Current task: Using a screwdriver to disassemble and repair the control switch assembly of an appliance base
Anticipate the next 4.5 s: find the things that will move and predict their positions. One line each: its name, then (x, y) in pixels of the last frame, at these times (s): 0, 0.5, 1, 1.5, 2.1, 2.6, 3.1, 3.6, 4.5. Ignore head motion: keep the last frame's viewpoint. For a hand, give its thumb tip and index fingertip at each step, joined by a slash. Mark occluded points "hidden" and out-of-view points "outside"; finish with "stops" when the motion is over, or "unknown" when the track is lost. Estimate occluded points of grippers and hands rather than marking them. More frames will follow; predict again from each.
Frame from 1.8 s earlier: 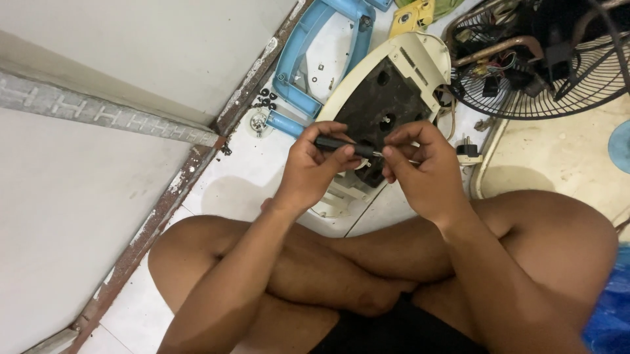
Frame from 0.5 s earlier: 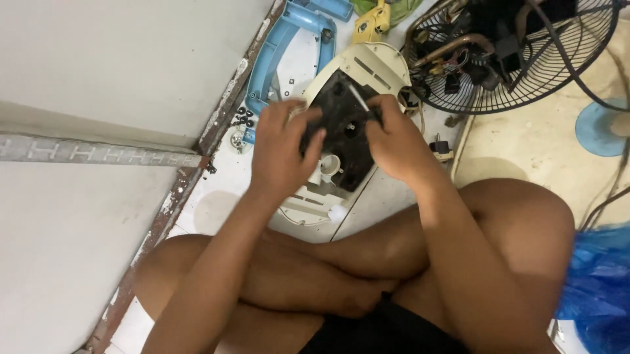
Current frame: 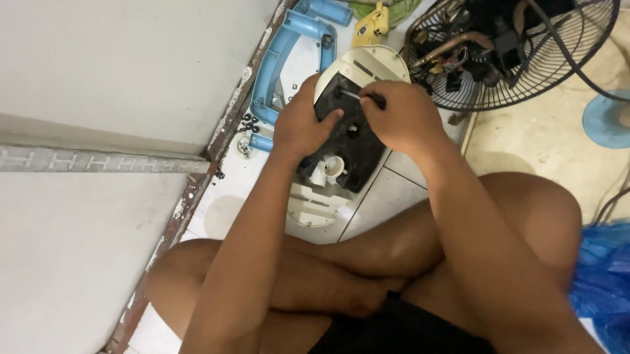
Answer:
black screwdriver handle: (378, 101) (366, 99) (371, 96) (368, 97) (361, 92) (350, 97) (359, 93) (360, 94) (364, 93)
right hand: (369, 102)/(363, 96) (361, 98)/(357, 93) (363, 95)/(359, 91) (362, 97)/(359, 92) (361, 94)/(358, 93) (353, 93)/(359, 84) (359, 104)/(352, 61) (360, 106)/(356, 72) (367, 103)/(362, 70)

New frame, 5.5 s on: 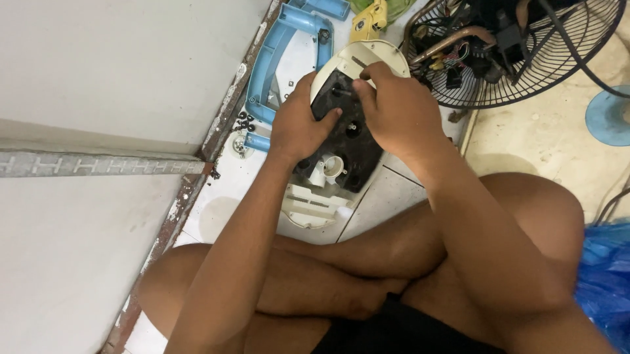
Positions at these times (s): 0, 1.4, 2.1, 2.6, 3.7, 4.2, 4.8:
black screwdriver handle: hidden (405, 188) (405, 188) (405, 188) (402, 118) (336, 106) (331, 105)
metal screwdriver shaft: (345, 92) (397, 160) (397, 160) (397, 160) (414, 90) (369, 86) (382, 80)
left hand: (333, 118)/(315, 76) (340, 112)/(315, 76) (341, 112)/(314, 75) (332, 117)/(313, 76) (347, 111)/(329, 71) (348, 114)/(337, 110) (344, 112)/(334, 111)
right hand: (357, 87)/(367, 77) (381, 93)/(372, 90) (350, 106)/(339, 87) (347, 114)/(336, 90) (404, 112)/(410, 120) (361, 82)/(363, 105) (396, 66)/(386, 86)

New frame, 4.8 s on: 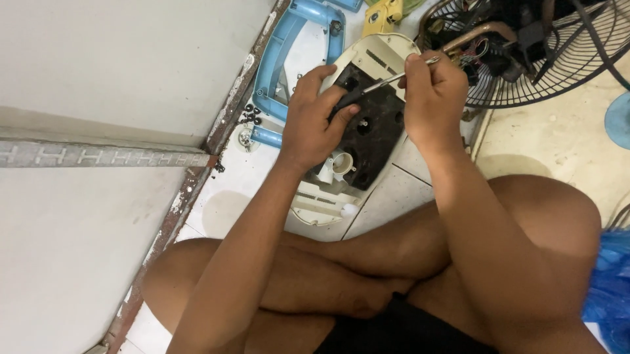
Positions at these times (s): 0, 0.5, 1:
black screwdriver handle: (346, 99) (331, 89) (331, 90)
left hand: (357, 107)/(346, 105) (343, 95)/(339, 89) (344, 94)/(341, 91)
right hand: (414, 62)/(401, 82) (415, 52)/(410, 63) (395, 68)/(390, 57)

